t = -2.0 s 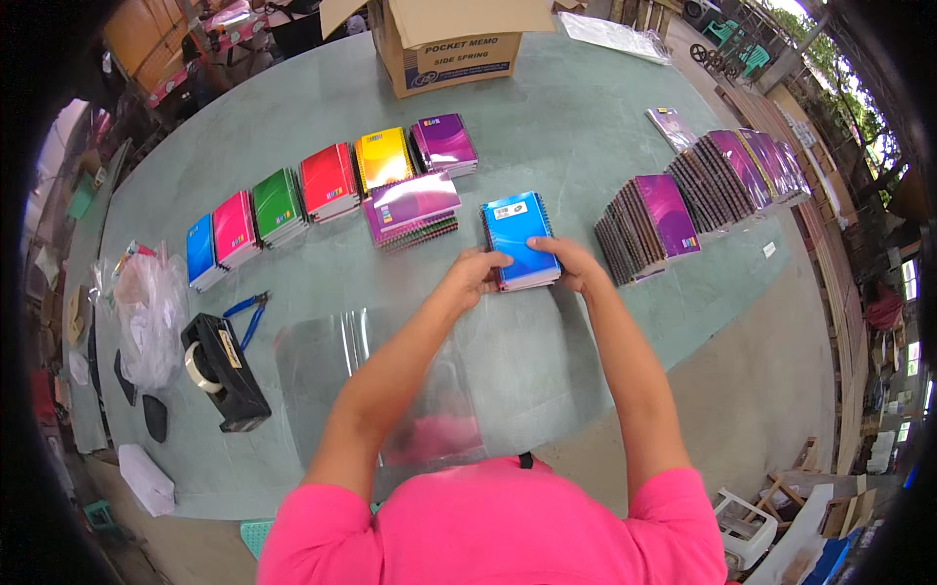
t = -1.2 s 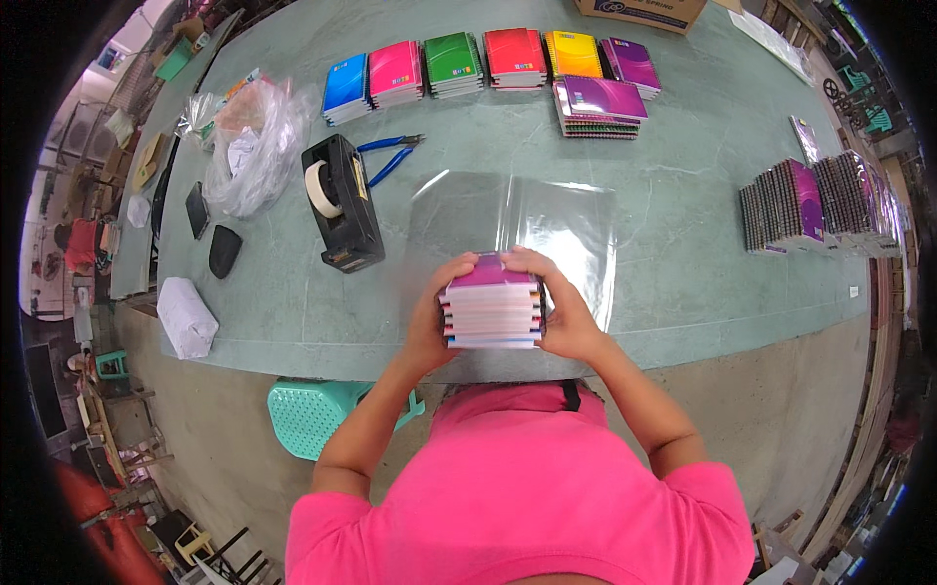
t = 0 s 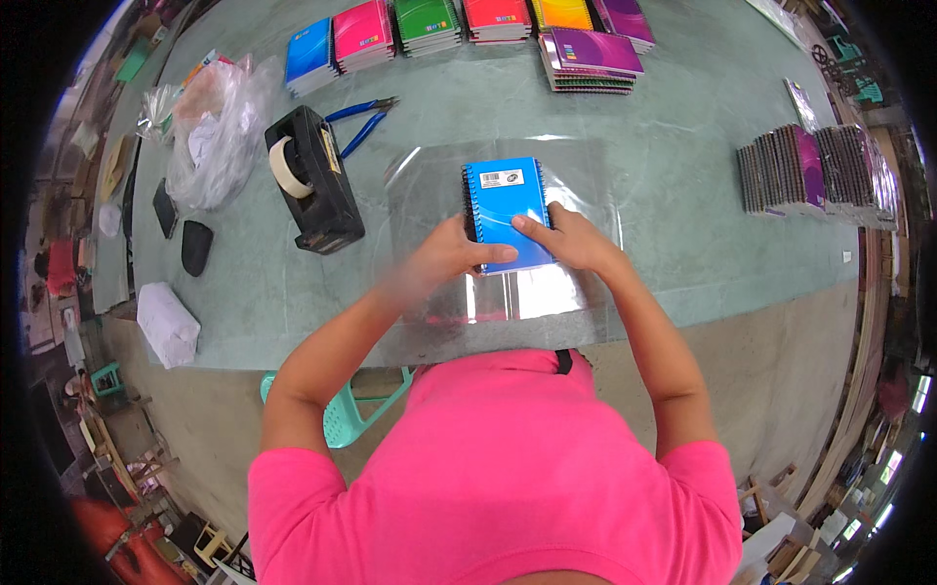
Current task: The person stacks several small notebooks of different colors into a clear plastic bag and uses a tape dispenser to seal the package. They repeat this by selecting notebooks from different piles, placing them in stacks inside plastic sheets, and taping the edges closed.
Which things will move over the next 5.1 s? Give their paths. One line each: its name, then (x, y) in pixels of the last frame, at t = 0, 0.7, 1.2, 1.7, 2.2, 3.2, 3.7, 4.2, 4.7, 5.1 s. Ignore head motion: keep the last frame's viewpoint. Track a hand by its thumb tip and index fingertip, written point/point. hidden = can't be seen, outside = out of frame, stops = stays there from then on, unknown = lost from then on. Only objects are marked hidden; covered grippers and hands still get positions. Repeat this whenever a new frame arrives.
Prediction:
clear plastic sheet: (505, 234) (505, 234) (511, 228) (505, 223) (502, 223) (508, 222) (513, 222) (507, 222) (481, 226) (484, 227)
left hand: (515, 256)/(502, 227) (489, 223)/(474, 222) (599, 294)/(585, 286) (595, 283)/(585, 280) (581, 314)/(583, 285) (592, 280)/(587, 274) (577, 290)/(575, 285) (562, 272)/(554, 253) (496, 186)/(469, 153) (487, 109)/(498, 85)
right hand: (516, 222)/(549, 225) (514, 220)/(548, 221) (630, 206)/(629, 207) (599, 269)/(606, 267) (587, 255)/(590, 237) (616, 261)/(611, 273) (630, 252)/(624, 261) (586, 222)/(594, 236) (493, 256)/(507, 244) (506, 280)/(498, 249)

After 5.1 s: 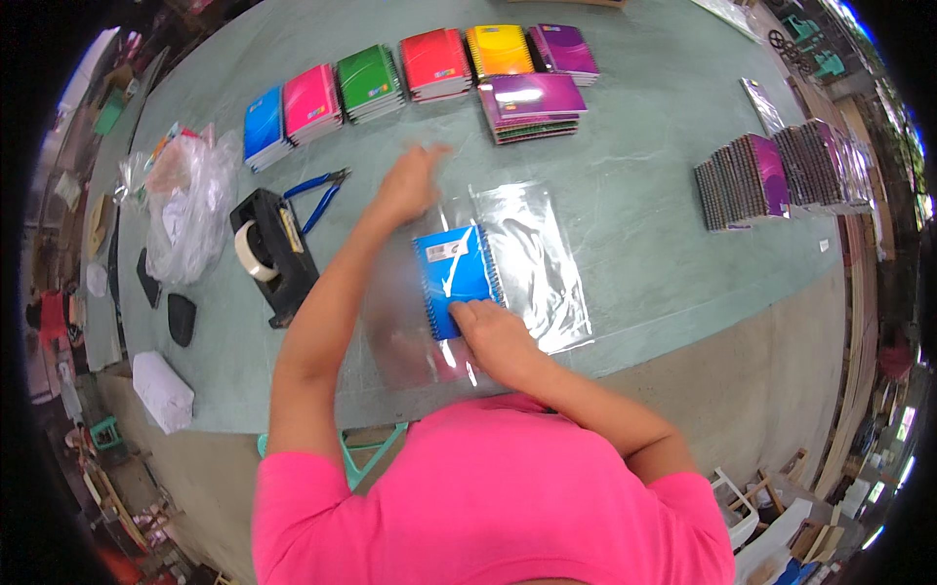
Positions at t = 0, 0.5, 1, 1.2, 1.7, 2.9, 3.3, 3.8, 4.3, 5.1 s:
stack of spiral notebooks: (458, 278) (448, 281) (459, 280) (459, 269) (465, 279) (469, 268) (469, 275) (462, 277) (476, 294) (472, 287)
clear plastic sheet: (444, 290) (432, 286) (455, 290) (462, 287) (465, 286) (466, 282) (468, 289) (462, 287) (474, 301) (470, 293)
left hand: (436, 171)/(444, 145) (370, 268)/(364, 253) (435, 302)/(423, 296) (468, 302)/(459, 292) (451, 291)/(455, 268) (269, 291)/(275, 302) (347, 307)/(335, 319) (448, 276)/(417, 254) (446, 334)/(414, 262) (452, 336)/(439, 314)
right hand: (467, 340)/(456, 313) (460, 320)/(448, 260) (466, 320)/(452, 253) (472, 317)/(452, 251) (478, 319)/(468, 294) (482, 302)/(472, 278) (479, 302)/(462, 241) (486, 288)/(517, 218) (510, 315)/(530, 248) (508, 319)/(508, 291)

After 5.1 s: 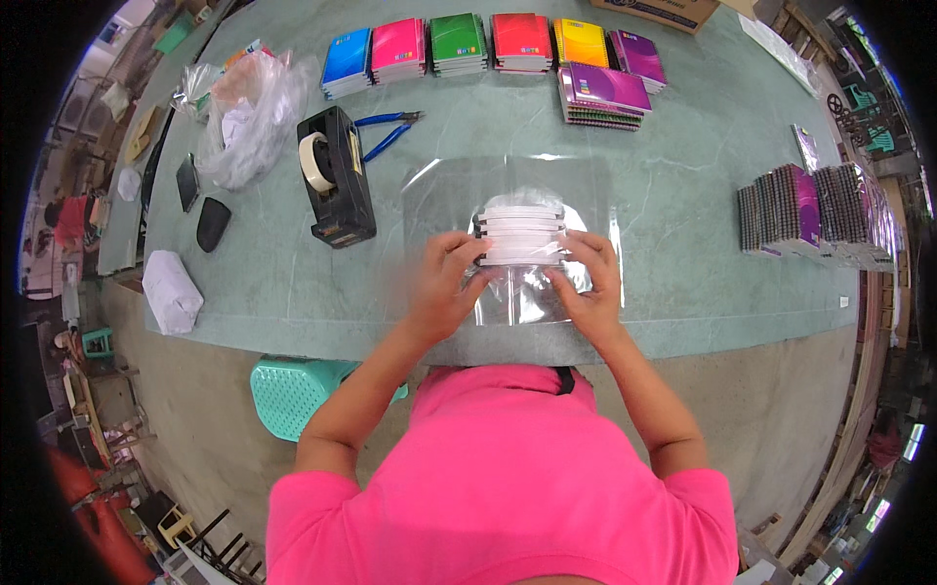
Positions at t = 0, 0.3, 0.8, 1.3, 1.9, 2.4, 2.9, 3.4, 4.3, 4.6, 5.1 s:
left hand: (493, 278)/(488, 250) (500, 269)/(509, 241) (504, 277)/(506, 249) (508, 241)/(516, 217) (329, 192)/(323, 195) (335, 244)/(344, 256) (516, 260)/(518, 275) (535, 303)/(518, 310) (525, 268)/(503, 190) (477, 197)/(491, 199) (519, 288)/(537, 241)
right hand: (551, 273)/(558, 242) (537, 264)/(530, 246) (536, 274)/(534, 246) (536, 236)/(535, 214) (531, 271)/(528, 259) (533, 260)/(531, 251) (530, 262)/(536, 220) (518, 223)/(512, 162) (516, 266)/(539, 185) (586, 209)/(534, 209) (613, 258)/(597, 223)

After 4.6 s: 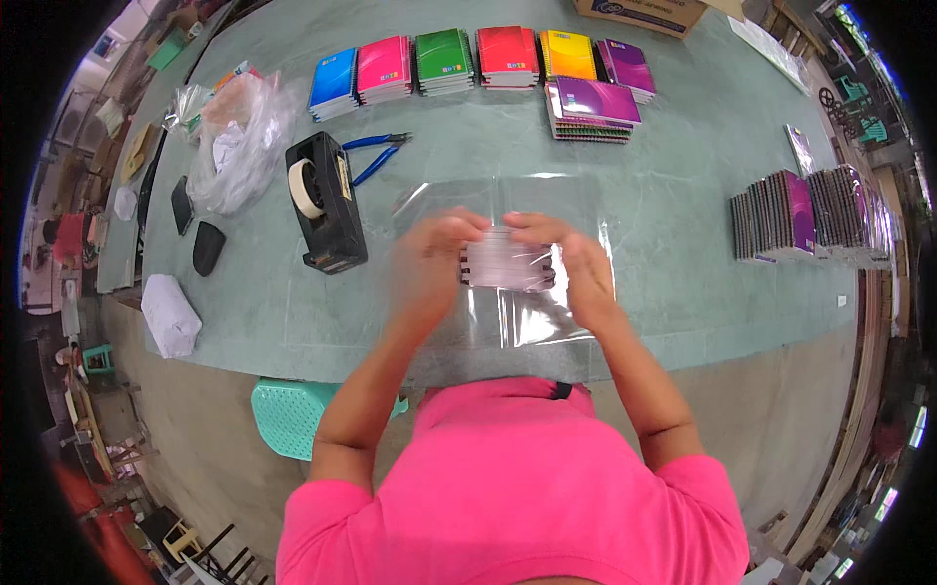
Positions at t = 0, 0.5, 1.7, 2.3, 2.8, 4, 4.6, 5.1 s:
stack of spiral notebooks: (508, 260) (519, 262) (516, 278) (509, 268) (517, 255) (531, 255) (530, 251) (516, 252)
clear plastic sheet: (508, 260) (525, 266) (523, 283) (516, 272) (518, 258) (520, 266) (518, 267) (512, 264)
left hand: (464, 229)/(478, 229) (509, 317)/(526, 269) (514, 276)/(516, 268) (510, 243)/(516, 214) (513, 287)/(520, 252) (312, 221)/(311, 227) (339, 267)/(344, 273) (504, 290)/(488, 293)
right hand: (573, 238)/(522, 236) (602, 284)/(585, 250) (544, 302)/(529, 276) (539, 304)/(523, 286) (530, 293)/(532, 278) (523, 293)/(531, 289) (525, 283)/(523, 252) (516, 299)/(515, 252)

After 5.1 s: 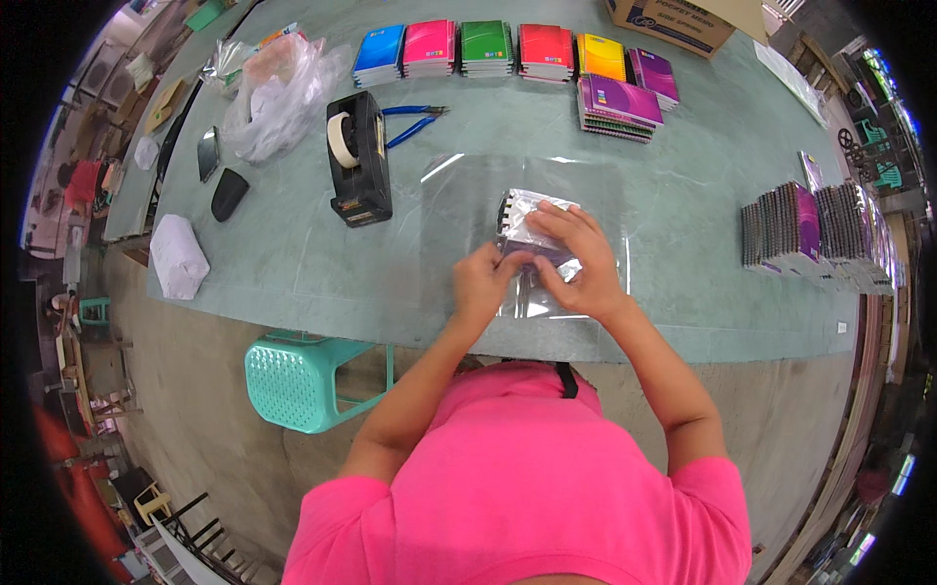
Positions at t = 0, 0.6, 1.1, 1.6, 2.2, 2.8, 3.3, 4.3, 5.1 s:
stack of spiral notebooks: (536, 230) (690, 246) (778, 245) (756, 228) stops
clear plastic sheet: (536, 230) (708, 249) (790, 246) hidden hidden hidden hidden hidden hidden
blue spiral notebook: (379, 48) (379, 48) (379, 48) (379, 48) (380, 20) (545, 137) (551, 163) (540, 119) (581, 156)
pink spiral notebook: (429, 41) (429, 41) (429, 41) (429, 41) (429, 41) (423, 38) (517, 157) (535, 126) (548, 187)
green spiral notebook: (485, 41) (485, 41) (485, 41) (485, 41) (485, 41) (485, 41) (485, 41) (563, 149) (562, 199)
red spiral notebook: (545, 45) (545, 45) (545, 45) (545, 45) (545, 45) (545, 45) (545, 45) (545, 45) (588, 211)
left hand: (524, 258)/(507, 261) (679, 262)/(722, 211) (774, 241)/(813, 236) (436, 39)/(427, 29) (396, 31)/(375, 34) (422, 60)/(427, 56) (438, 67)/(443, 55) (543, 145)/(547, 138) (567, 89)/(578, 85)
right hand: (537, 260)/(542, 211) (722, 270)/(705, 265) (725, 356)/(720, 352) (676, 264)/(674, 262) (602, 167)/(601, 167) (555, 133)/(548, 132) (537, 149)/(532, 148) (574, 144)/(556, 144) (606, 188)/(584, 178)

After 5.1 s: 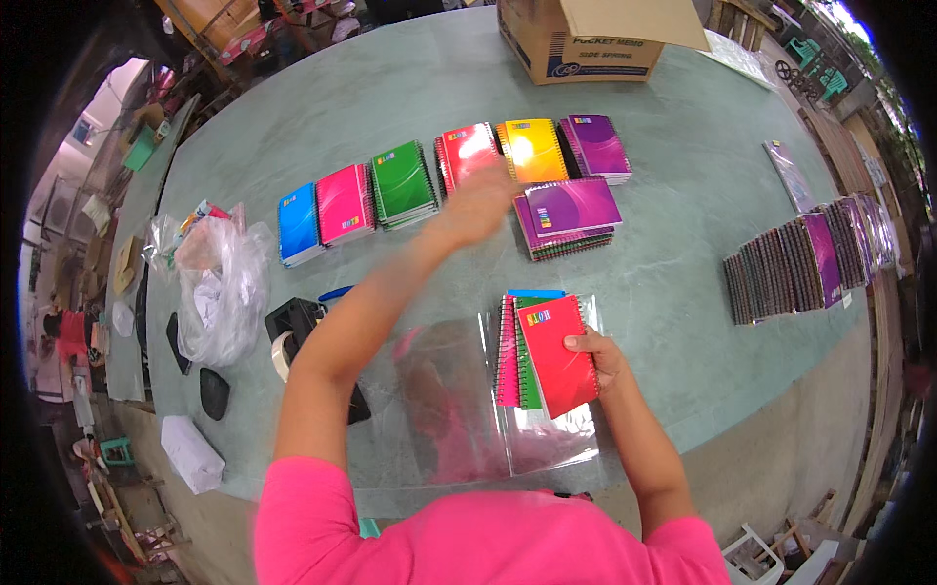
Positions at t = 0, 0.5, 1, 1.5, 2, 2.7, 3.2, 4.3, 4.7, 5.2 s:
blue spiral notebook: (536, 294) (598, 288) (652, 282) (665, 254) (675, 260) (671, 280) (573, 364) (516, 439) (523, 444) (513, 385)
pink spiral notebook: (508, 355) (547, 354) (600, 331) (620, 298) (631, 301) (638, 331) (588, 464) hidden hidden hidden
green spiral notebook: (526, 366) (567, 363) (608, 351) (629, 312) (638, 322) (644, 356) hidden hidden hidden hidden
red spiral notebook: (558, 354) (597, 372) (619, 317) (640, 293) (645, 293) (654, 306) hidden hidden hidden hidden
red spiral notebook: (468, 154) (621, 325) (644, 344) (684, 272) (688, 273) (650, 383) hidden hidden hidden hidden
yellow spiral notebook: (531, 151) (531, 151) (508, 136) (671, 313) (676, 317) (684, 371) (663, 458) hidden hidden hidden
yellow spiral notebook: hidden hidden (543, 156) (543, 156) (529, 142) (674, 329) (634, 462) hidden hidden hidden
purple spiral notebook: (597, 145) (597, 145) (597, 145) (597, 145) (597, 145) (604, 141) (638, 413) (509, 400) (517, 399) hidden
left hand: (500, 213)/(511, 202) (570, 280)/(588, 287) (498, 138)/(476, 139) (635, 164)/(611, 147) (514, 112)/(483, 107) (637, 172)/(637, 164) (588, 440)/(638, 427) (512, 441)/(488, 386) (504, 431)/(494, 391) (515, 440)/(494, 386)
right hand: (571, 331)/(545, 318) (622, 322)/(588, 314) (658, 327)/(639, 312) (685, 303)/(666, 286) (693, 301)/(671, 287) (708, 322)/(681, 309) (644, 373)/(608, 366) (511, 464)/(528, 375) (520, 431)/(529, 384) (510, 418)/(527, 378)

